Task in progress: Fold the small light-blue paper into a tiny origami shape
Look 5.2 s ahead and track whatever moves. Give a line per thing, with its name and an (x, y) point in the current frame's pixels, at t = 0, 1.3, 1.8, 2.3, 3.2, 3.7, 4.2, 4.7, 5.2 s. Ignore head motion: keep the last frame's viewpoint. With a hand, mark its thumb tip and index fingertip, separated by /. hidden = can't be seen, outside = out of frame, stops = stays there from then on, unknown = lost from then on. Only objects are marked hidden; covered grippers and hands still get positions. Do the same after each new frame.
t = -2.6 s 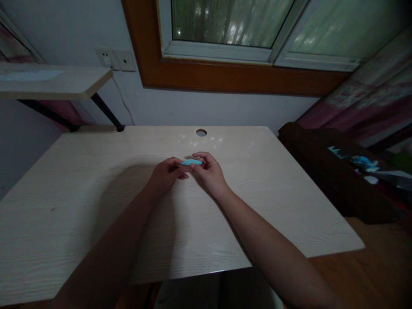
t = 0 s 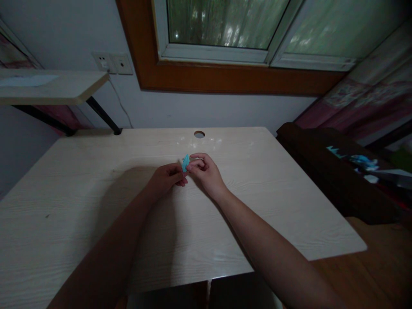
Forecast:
left hand: (188, 174)/(184, 177) (180, 164)/(177, 163) (183, 170)/(184, 163) (183, 170)/(184, 164) (183, 169)/(181, 167) (180, 165)/(181, 165) (181, 166)/(178, 162) (182, 166)/(179, 165) (184, 168)/(181, 167)
right hand: (188, 167)/(192, 157) (187, 168)/(187, 166) (191, 165)/(192, 161) (191, 164)/(193, 160) (188, 169)/(186, 167) (188, 168)/(185, 168) (186, 170)/(183, 170) (185, 169)/(185, 169) (186, 168)/(189, 165)

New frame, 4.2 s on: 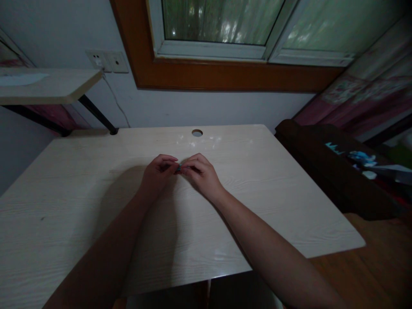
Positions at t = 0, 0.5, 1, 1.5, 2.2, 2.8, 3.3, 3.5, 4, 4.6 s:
left hand: (179, 165)/(176, 161) (180, 166)/(176, 164) (181, 168)/(178, 166) (182, 167)/(178, 165) (181, 166)/(177, 164) (181, 166)/(178, 164) (179, 166)/(177, 164) (179, 166)/(177, 164) (183, 168)/(179, 166) (185, 169)/(185, 170)
right hand: (183, 169)/(181, 169) (183, 168)/(183, 168) (183, 167)/(187, 164) (185, 166)/(187, 160) (185, 166)/(186, 163) stops

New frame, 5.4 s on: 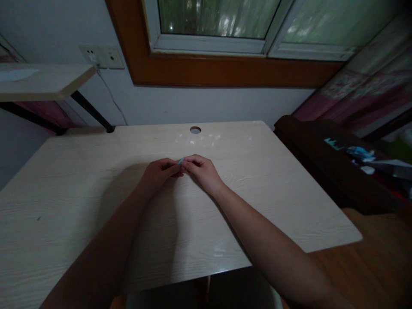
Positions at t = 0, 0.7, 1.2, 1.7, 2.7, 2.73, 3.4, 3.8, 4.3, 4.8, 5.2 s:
left hand: (182, 166)/(182, 168) (183, 168)/(182, 171) (183, 168)/(183, 171) (181, 165)/(183, 169) (184, 170)/(184, 174) (184, 170)/(184, 174) (184, 169)/(183, 174) (177, 161)/(176, 165) (175, 160)/(175, 163) (176, 161)/(178, 164) (178, 163)/(177, 166)

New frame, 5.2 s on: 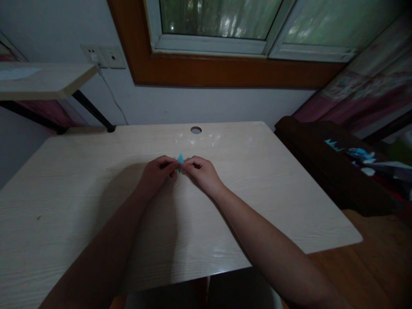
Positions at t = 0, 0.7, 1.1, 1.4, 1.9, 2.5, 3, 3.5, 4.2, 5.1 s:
left hand: (179, 163)/(178, 166) (179, 163)/(178, 167) (178, 163)/(177, 167) (178, 164)/(177, 168) (179, 164)/(178, 167) (177, 162)/(175, 165) (178, 165)/(176, 170) (178, 164)/(176, 169) (176, 164)/(175, 168) (179, 163)/(175, 157)

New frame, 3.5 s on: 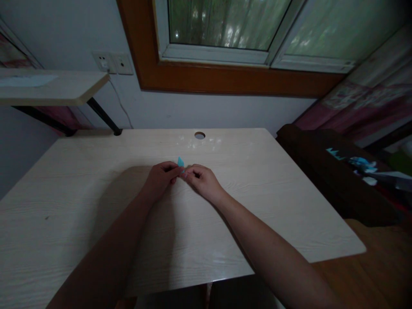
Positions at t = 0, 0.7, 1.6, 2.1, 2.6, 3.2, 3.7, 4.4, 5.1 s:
left hand: (182, 168)/(180, 174) (181, 168)/(179, 172) (183, 168)/(179, 162) (184, 171)/(179, 164) (185, 172)/(181, 166) (186, 172)/(181, 169) (186, 173)/(182, 170) (186, 172)/(183, 170) (185, 171)/(181, 161)
right hand: (183, 174)/(184, 178) (185, 174)/(184, 178) (184, 172)/(184, 175) (189, 168)/(188, 164) (188, 169)/(188, 165) (189, 170)/(189, 167) (190, 172)/(189, 168) (190, 173)/(190, 170) (189, 170)/(188, 165)

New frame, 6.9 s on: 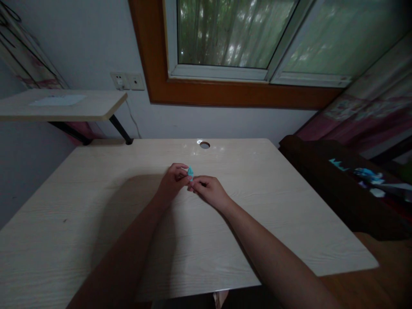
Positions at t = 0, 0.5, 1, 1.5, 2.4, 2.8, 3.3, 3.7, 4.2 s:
left hand: (192, 177)/(188, 169) (192, 177)/(185, 171) (191, 177)/(184, 168) (191, 178)/(184, 168) (190, 176)/(184, 172) (193, 180)/(191, 177) (192, 181)/(192, 179) (193, 177)/(192, 179) (193, 179)/(188, 177)
right hand: (191, 183)/(189, 190) (191, 183)/(190, 190) (192, 183)/(189, 189) (193, 185)/(189, 188) (195, 178)/(194, 176) (195, 180)/(194, 177) (196, 180)/(196, 179) (197, 180)/(196, 179) (198, 176)/(198, 174)

